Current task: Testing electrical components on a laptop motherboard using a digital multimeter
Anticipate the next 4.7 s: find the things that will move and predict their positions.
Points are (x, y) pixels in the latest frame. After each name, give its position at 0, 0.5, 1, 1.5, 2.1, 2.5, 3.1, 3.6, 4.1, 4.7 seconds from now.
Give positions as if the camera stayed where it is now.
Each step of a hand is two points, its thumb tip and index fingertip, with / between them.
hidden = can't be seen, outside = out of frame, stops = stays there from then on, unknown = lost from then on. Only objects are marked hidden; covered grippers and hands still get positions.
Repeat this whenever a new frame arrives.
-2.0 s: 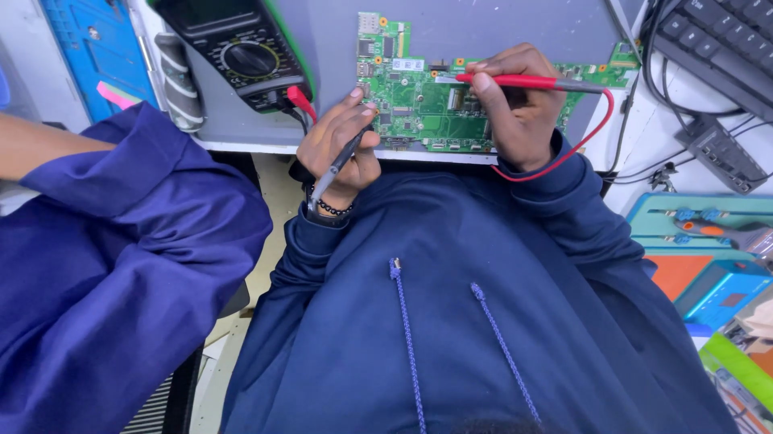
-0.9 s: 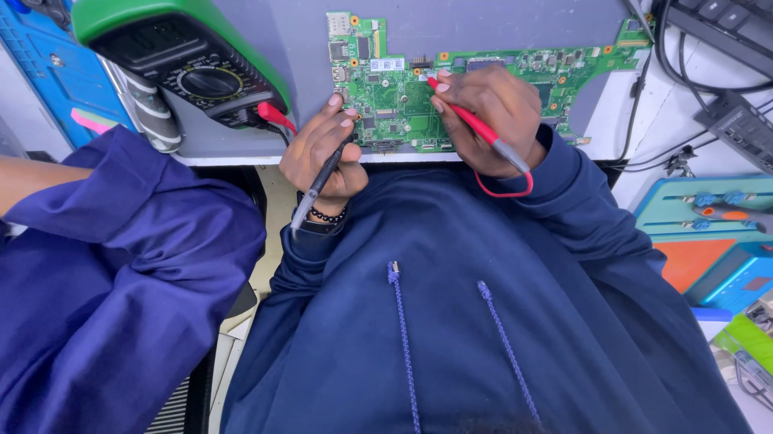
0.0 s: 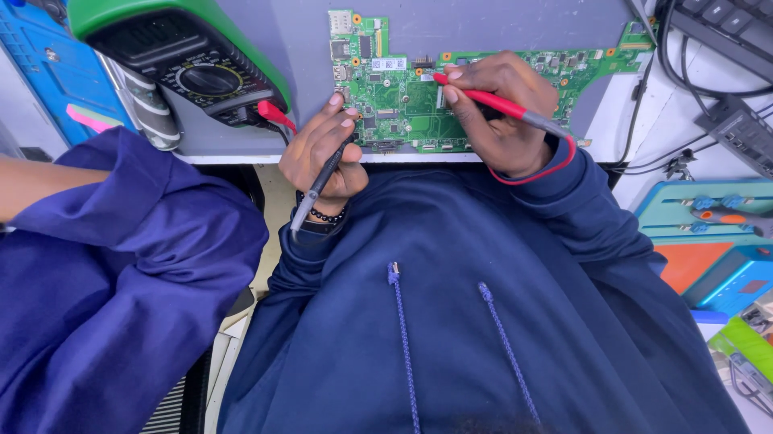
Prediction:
red multimeter probe: (499, 105) (542, 77) (533, 82) (540, 68) (540, 68) (536, 81) (544, 113) (544, 111) (530, 137) (523, 142)
right hand: (452, 80)/(460, 79) (489, 59)/(495, 63) (481, 58)/(487, 65) (480, 52)/(489, 58) (481, 52)/(487, 57) (481, 59)/(486, 61) (486, 100)/(497, 99) (488, 97)/(500, 98) (480, 105)/(499, 116) (479, 110)/(503, 121)

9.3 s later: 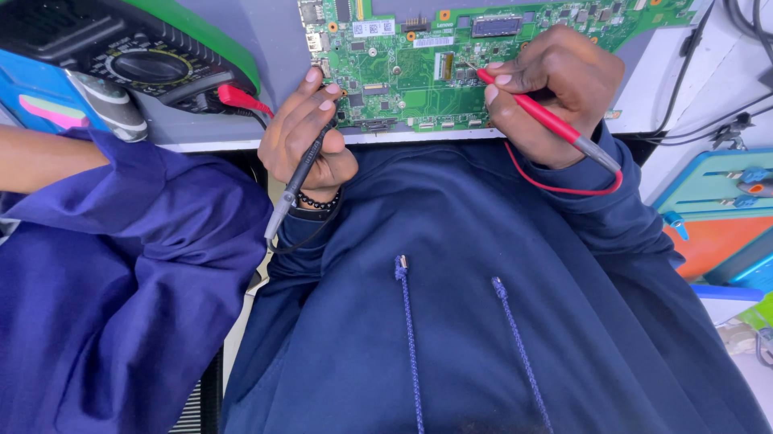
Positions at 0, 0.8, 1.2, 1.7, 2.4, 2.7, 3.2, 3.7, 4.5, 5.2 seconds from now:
red multimeter probe: (547, 119) (538, 127) (542, 124) (543, 124) (556, 118) (582, 92) (570, 122) (564, 122) stops
right hand: (492, 81)/(522, 93) (483, 85)/(508, 98) (485, 87)/(515, 96) (486, 87)/(518, 98) (497, 80)/(527, 90) (519, 80)/(556, 60) (515, 83)/(536, 93) (508, 84)/(529, 94) stops

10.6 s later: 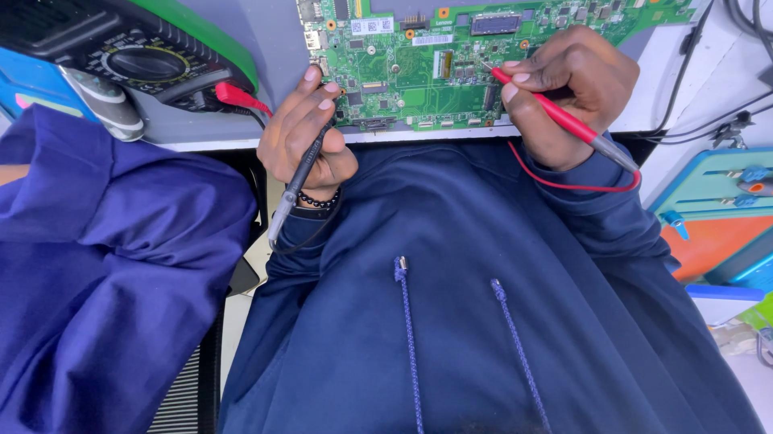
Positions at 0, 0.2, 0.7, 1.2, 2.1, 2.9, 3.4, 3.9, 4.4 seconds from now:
red multimeter probe: (562, 118) (562, 119) (562, 122) (559, 123) (561, 122) (563, 122) (603, 81) (550, 26) hidden
black multimeter probe: (301, 177) (301, 177) (302, 177) (302, 178) (302, 179) (303, 177) (294, 164) (298, 164) (292, 160)
right hand: (508, 75)/(529, 88) (509, 79)/(530, 88) (506, 79)/(531, 92) (504, 79)/(531, 95) (506, 82)/(532, 94) (506, 77)/(531, 96) (539, 57)/(560, 53) (580, 29)/(555, 21) (578, 7)/(564, 5)

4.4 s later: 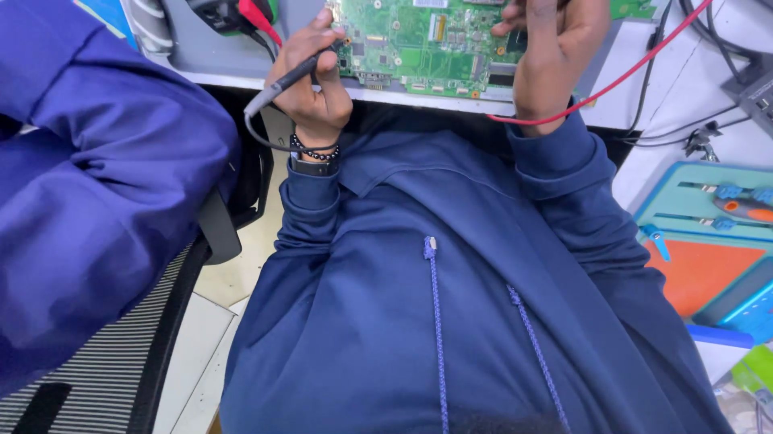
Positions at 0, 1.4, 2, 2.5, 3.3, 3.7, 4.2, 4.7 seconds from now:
red multimeter probe: hidden (572, 54) (565, 59) (555, 71) (551, 76) (552, 73) (550, 75) (547, 79)
black multimeter probe: (290, 78) (283, 87) stops
left hand: (326, 59)/(330, 33) (320, 69)/(322, 43) stops
right hand: outside (505, 36)/(521, 41) (501, 38)/(517, 40) (496, 44)/(510, 48) (492, 44)/(505, 53) (493, 46)/(505, 54) stops

